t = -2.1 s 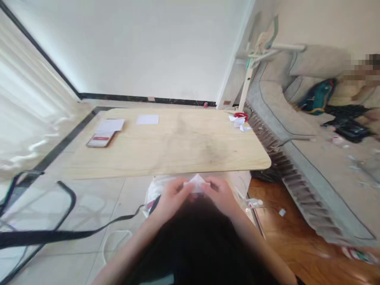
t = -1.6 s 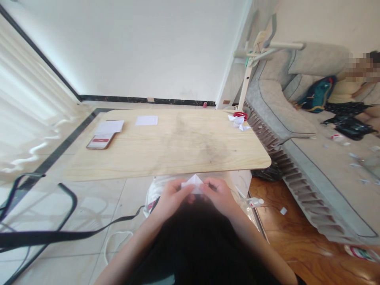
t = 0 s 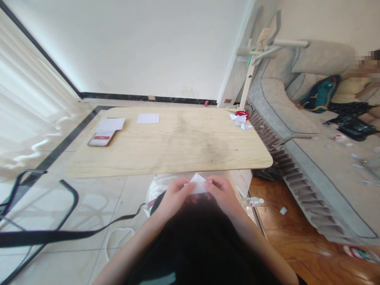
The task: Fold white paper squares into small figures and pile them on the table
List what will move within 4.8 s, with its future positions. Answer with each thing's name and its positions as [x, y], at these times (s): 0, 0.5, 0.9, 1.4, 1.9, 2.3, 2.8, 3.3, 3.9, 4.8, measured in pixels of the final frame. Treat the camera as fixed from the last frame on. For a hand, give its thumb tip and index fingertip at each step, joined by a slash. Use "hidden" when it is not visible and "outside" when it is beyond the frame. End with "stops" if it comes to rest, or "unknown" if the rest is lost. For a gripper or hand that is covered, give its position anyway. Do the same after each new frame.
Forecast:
left hand: [198, 182]/[200, 191] [194, 182]/[187, 197] [193, 183]/[186, 198] [198, 186]/[196, 195] [198, 185]/[199, 195] [199, 184]/[198, 196] [201, 186]/[197, 200] [199, 188]/[195, 204] [203, 192]/[204, 201] [199, 186]/[198, 203]
right hand: [203, 182]/[206, 191] [204, 182]/[211, 194] [205, 181]/[212, 194] [206, 182]/[210, 194] [201, 184]/[202, 186] [202, 181]/[201, 183] [204, 180]/[203, 184] [206, 177]/[206, 188] [210, 177]/[214, 192] [209, 177]/[207, 185]

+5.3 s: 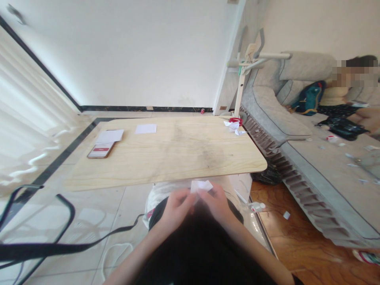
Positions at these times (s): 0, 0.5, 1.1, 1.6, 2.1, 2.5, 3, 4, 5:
folded white paper: [199, 188] [200, 188] [197, 196] [196, 194] [197, 192] [196, 193] stops
left hand: [196, 193]/[193, 210] [195, 198]/[193, 215] [190, 189]/[189, 198] [189, 188]/[189, 198] [188, 185]/[190, 192] [188, 191]/[189, 202] [187, 192]/[189, 204] [185, 193]/[186, 203] [188, 192]/[190, 204]
right hand: [198, 189]/[200, 196] [201, 185]/[202, 195] [197, 192]/[200, 202] [196, 191]/[193, 196] [197, 189]/[194, 193] [196, 191]/[194, 196] [195, 193]/[193, 197] [194, 194]/[195, 202] [196, 191]/[193, 189]

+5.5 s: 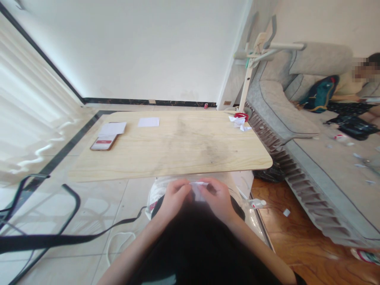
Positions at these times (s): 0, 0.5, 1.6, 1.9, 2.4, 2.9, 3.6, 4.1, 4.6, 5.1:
folded white paper: [198, 191] [198, 190] [200, 188] [202, 188] [201, 188] [201, 185] [200, 182] [197, 181] [196, 180] [199, 178]
left hand: [190, 187]/[192, 199] [193, 186]/[195, 197] [195, 187]/[193, 188] [197, 187]/[195, 193] [197, 186]/[196, 195] [201, 190]/[201, 194] [197, 184]/[197, 194] [192, 180]/[191, 190] [187, 177]/[188, 187] [188, 179]/[188, 176]
right hand: [199, 186]/[196, 185] [201, 185]/[197, 184] [200, 185]/[199, 184] [202, 185]/[200, 184] [200, 184]/[200, 185] [202, 183]/[203, 187] [206, 179]/[207, 190] [205, 181]/[204, 194] [204, 182]/[202, 195] [208, 179]/[205, 190]

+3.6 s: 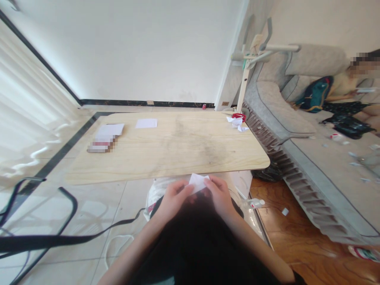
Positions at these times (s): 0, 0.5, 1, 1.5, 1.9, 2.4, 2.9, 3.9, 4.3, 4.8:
left hand: [195, 185]/[196, 195] [190, 181]/[190, 191] [185, 178]/[186, 188] [187, 180]/[187, 177] [198, 192]/[202, 179] [192, 182]/[192, 182] [191, 181]/[193, 183] [195, 185]/[195, 185] [194, 184]/[194, 190] [192, 183]/[195, 184]
right hand: [205, 179]/[205, 191] [204, 182]/[202, 195] [202, 183]/[200, 196] [206, 179]/[204, 191] [201, 187]/[198, 189] [197, 190]/[195, 181] [198, 189]/[195, 185] [199, 189]/[200, 178] [197, 186]/[195, 186] [196, 187]/[191, 188]

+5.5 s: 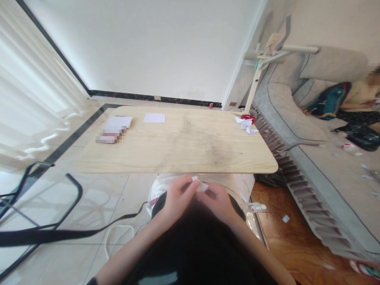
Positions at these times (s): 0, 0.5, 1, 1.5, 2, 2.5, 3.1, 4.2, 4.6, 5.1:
folded white paper: [199, 185] [200, 185] [200, 187] [198, 189] [198, 184] [201, 190] [204, 191] [203, 198] [202, 199] [205, 189]
left hand: [198, 181]/[200, 187] [198, 180]/[202, 184] [198, 180]/[202, 188] [191, 179]/[191, 193] [195, 180]/[197, 186] [203, 190]/[203, 196] [203, 189]/[202, 195] [205, 190]/[202, 198] [203, 189]/[200, 200] [204, 190]/[203, 199]
right hand: [196, 193]/[198, 199] [196, 193]/[200, 201] [195, 194]/[196, 201] [193, 196]/[195, 203] [202, 188]/[201, 185] [202, 188]/[203, 188] [210, 179]/[206, 180] [203, 185]/[203, 189] stops

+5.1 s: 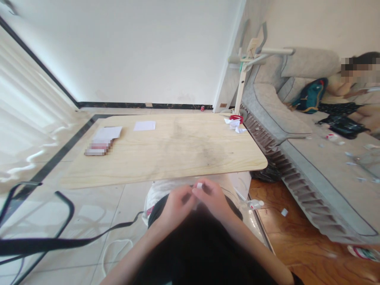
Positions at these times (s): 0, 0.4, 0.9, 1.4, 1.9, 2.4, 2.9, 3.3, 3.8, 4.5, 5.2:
folded white paper: [198, 192] [200, 194] [199, 193] [200, 194] [199, 194] [198, 192] [199, 191] [200, 190] [201, 188] [202, 184] [203, 182]
left hand: [198, 193]/[197, 202] [198, 193]/[196, 204] [196, 192]/[195, 202] [199, 192]/[196, 203] [198, 191]/[196, 202] [196, 191]/[193, 204] [198, 191]/[196, 204] [200, 192]/[196, 206] [198, 193]/[194, 205] [200, 195]/[193, 211] [200, 194]/[195, 209]
right hand: [194, 189]/[195, 190] [196, 186]/[199, 193] [202, 180]/[200, 181] [199, 184]/[199, 190] stops

